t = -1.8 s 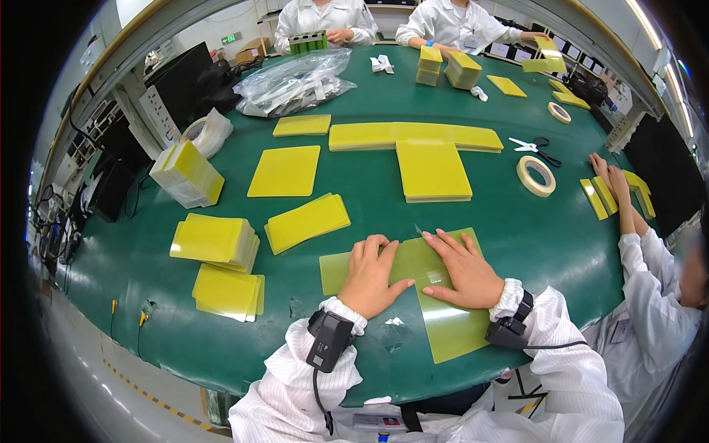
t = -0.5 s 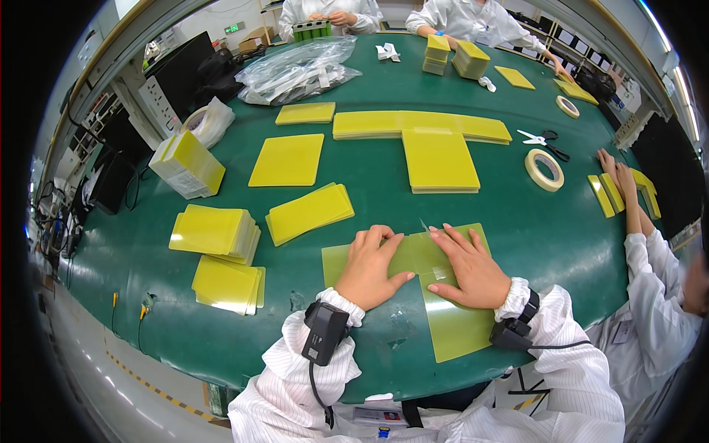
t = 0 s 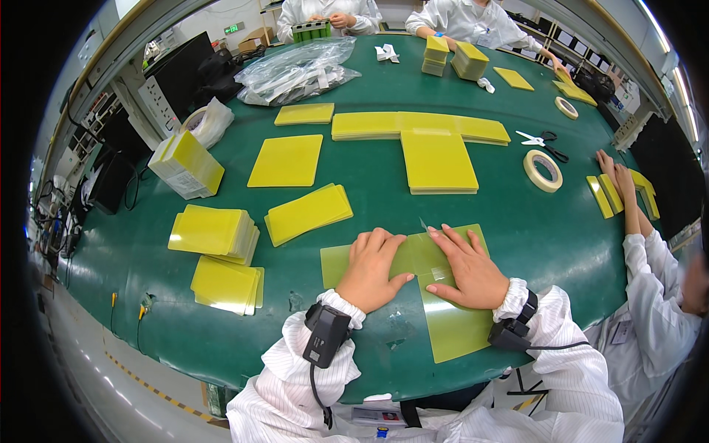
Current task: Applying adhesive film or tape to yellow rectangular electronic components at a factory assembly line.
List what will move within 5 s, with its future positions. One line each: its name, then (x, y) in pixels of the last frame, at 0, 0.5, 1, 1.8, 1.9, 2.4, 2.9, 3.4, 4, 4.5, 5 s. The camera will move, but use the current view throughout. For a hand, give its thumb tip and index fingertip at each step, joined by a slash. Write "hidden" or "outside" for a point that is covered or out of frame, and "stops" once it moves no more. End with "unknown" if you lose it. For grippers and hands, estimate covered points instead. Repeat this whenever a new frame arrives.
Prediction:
clear tape piece: hidden hidden hidden (424, 223) (425, 223) (424, 222) (417, 253) (407, 261) (405, 263) stops
left hand: (407, 276)/(402, 239) (407, 275)/(404, 239) (407, 275)/(405, 231) (463, 337)/(429, 273) (465, 336)/(428, 272) (467, 327)/(427, 268) (465, 326)/(427, 272) (458, 331)/(422, 273) stops

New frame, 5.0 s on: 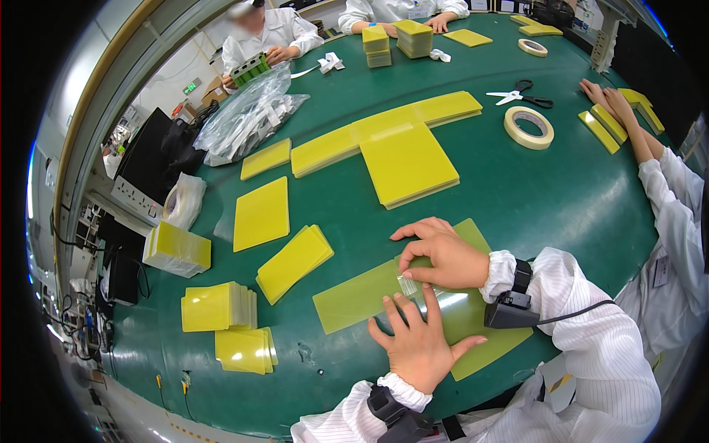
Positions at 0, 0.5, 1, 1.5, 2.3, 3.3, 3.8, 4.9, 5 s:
narrow yellow sheet: (294, 262) (294, 262) (294, 262) (294, 262) (294, 262) (291, 258) (506, 203) hidden hidden
left hand: (478, 335)/(423, 291) (481, 335)/(424, 290) (476, 333)/(425, 289) (478, 331)/(427, 287) (484, 316)/(439, 281) (483, 310)/(472, 279) (473, 312)/(428, 276) (478, 280)/(462, 231) (475, 285)/(462, 236)
right hand: (409, 276)/(410, 272) (410, 276)/(409, 270) (410, 277)/(409, 267) (408, 277)/(400, 211) (358, 258)/(340, 237) (325, 262)/(304, 261) (530, 214)/(515, 201) unknown

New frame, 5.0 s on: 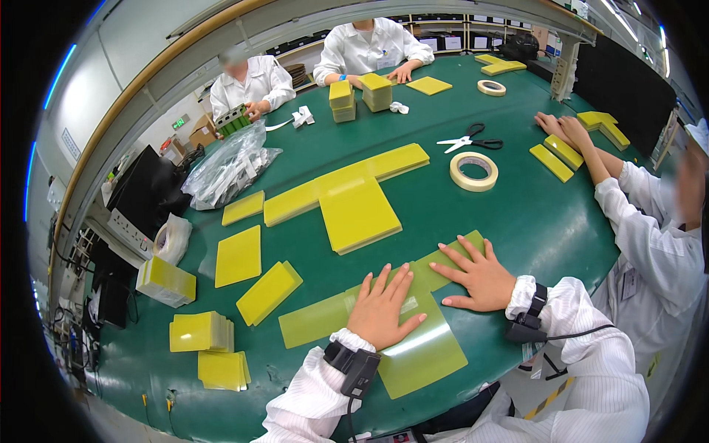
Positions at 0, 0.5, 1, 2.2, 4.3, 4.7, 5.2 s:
black-handled scissors: (468, 141) (468, 141) (468, 141) (468, 141) (518, 157) (535, 269) (429, 424)
left hand: (422, 316)/(408, 274) (429, 311)/(410, 270) (431, 311)/(419, 272) (430, 311)/(425, 275) (402, 322)/(386, 271) (481, 383)/(459, 315) (422, 424)/(450, 399)

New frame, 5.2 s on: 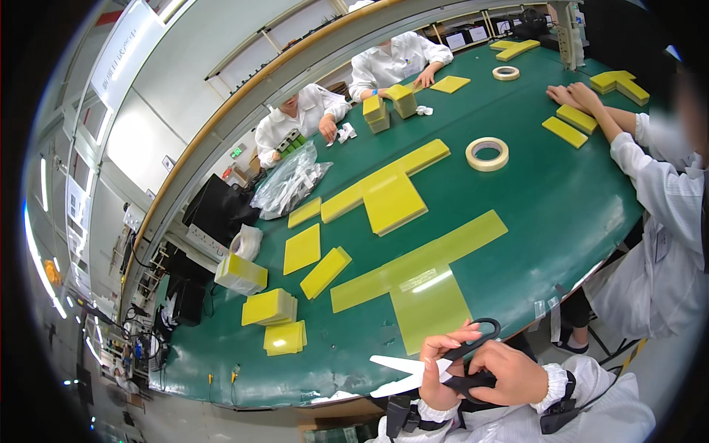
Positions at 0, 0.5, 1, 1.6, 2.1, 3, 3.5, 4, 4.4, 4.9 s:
black-handled scissors: (440, 371) (438, 353) (505, 281) (587, 209) (580, 212) (573, 223) (596, 298) (581, 310) (578, 317) (581, 317)
left hand: (423, 359)/(454, 344) (422, 356)/(458, 338) (482, 362)/(464, 310) (528, 360)/(526, 348) (538, 353)/(546, 346) (529, 349)/(526, 338) (535, 353)/(535, 354) (535, 353)/(534, 354) (541, 353)/(544, 352) (544, 355)/(547, 354)
right hand: (471, 392)/(478, 371) (467, 386)/(474, 340) (497, 337)/(508, 304) (588, 239)/(572, 233) (579, 251)/(571, 241) (563, 262)/(563, 249) (612, 335)/(612, 322) (594, 337)/(604, 332) (594, 333)/(604, 330) (596, 331)/(608, 325)

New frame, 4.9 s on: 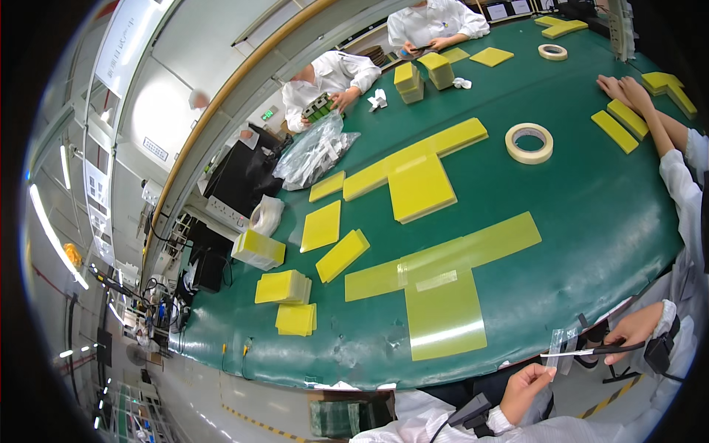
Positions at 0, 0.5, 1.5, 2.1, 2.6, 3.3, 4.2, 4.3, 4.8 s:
black-handled scissors: (593, 351) (587, 351) (583, 353) (583, 351) (585, 350) (585, 349) (594, 213) (595, 199) (581, 191)
clear tape piece: (552, 364) (543, 366) (541, 368) (542, 368) (542, 368) (541, 368) (534, 389) (519, 380) (430, 275)
right hand: (604, 364)/(617, 357) (601, 365)/(611, 359) (598, 366)/(610, 362) (598, 363)/(614, 358) (600, 364)/(618, 357) (599, 364)/(622, 352) (600, 239)/(616, 237) (603, 221)/(618, 212) (517, 227)/(514, 211)

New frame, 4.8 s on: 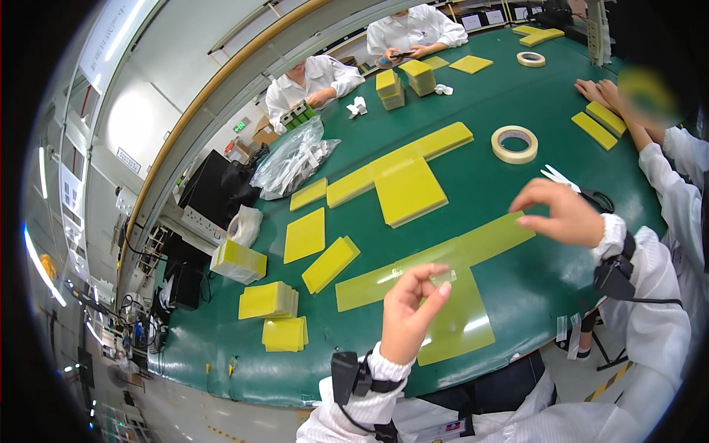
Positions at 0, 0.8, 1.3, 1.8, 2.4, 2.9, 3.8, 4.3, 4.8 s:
clear tape piece: (444, 278) (433, 255) (471, 230) (457, 195) (465, 217) (465, 218) (478, 236) (478, 256) hidden
left hand: (446, 288)/(442, 268) (435, 264)/(432, 246) (462, 296)/(458, 269) (501, 319)/(480, 273) (504, 323)/(470, 276) (505, 321)/(483, 272) stops
right hand: (524, 226)/(519, 211) (447, 254)/(438, 252) (475, 226)/(481, 216) (485, 252)/(469, 201) (495, 266)/(474, 219) (495, 266)/(474, 219) (490, 257)/(480, 228) (481, 250)/(484, 246) unknown

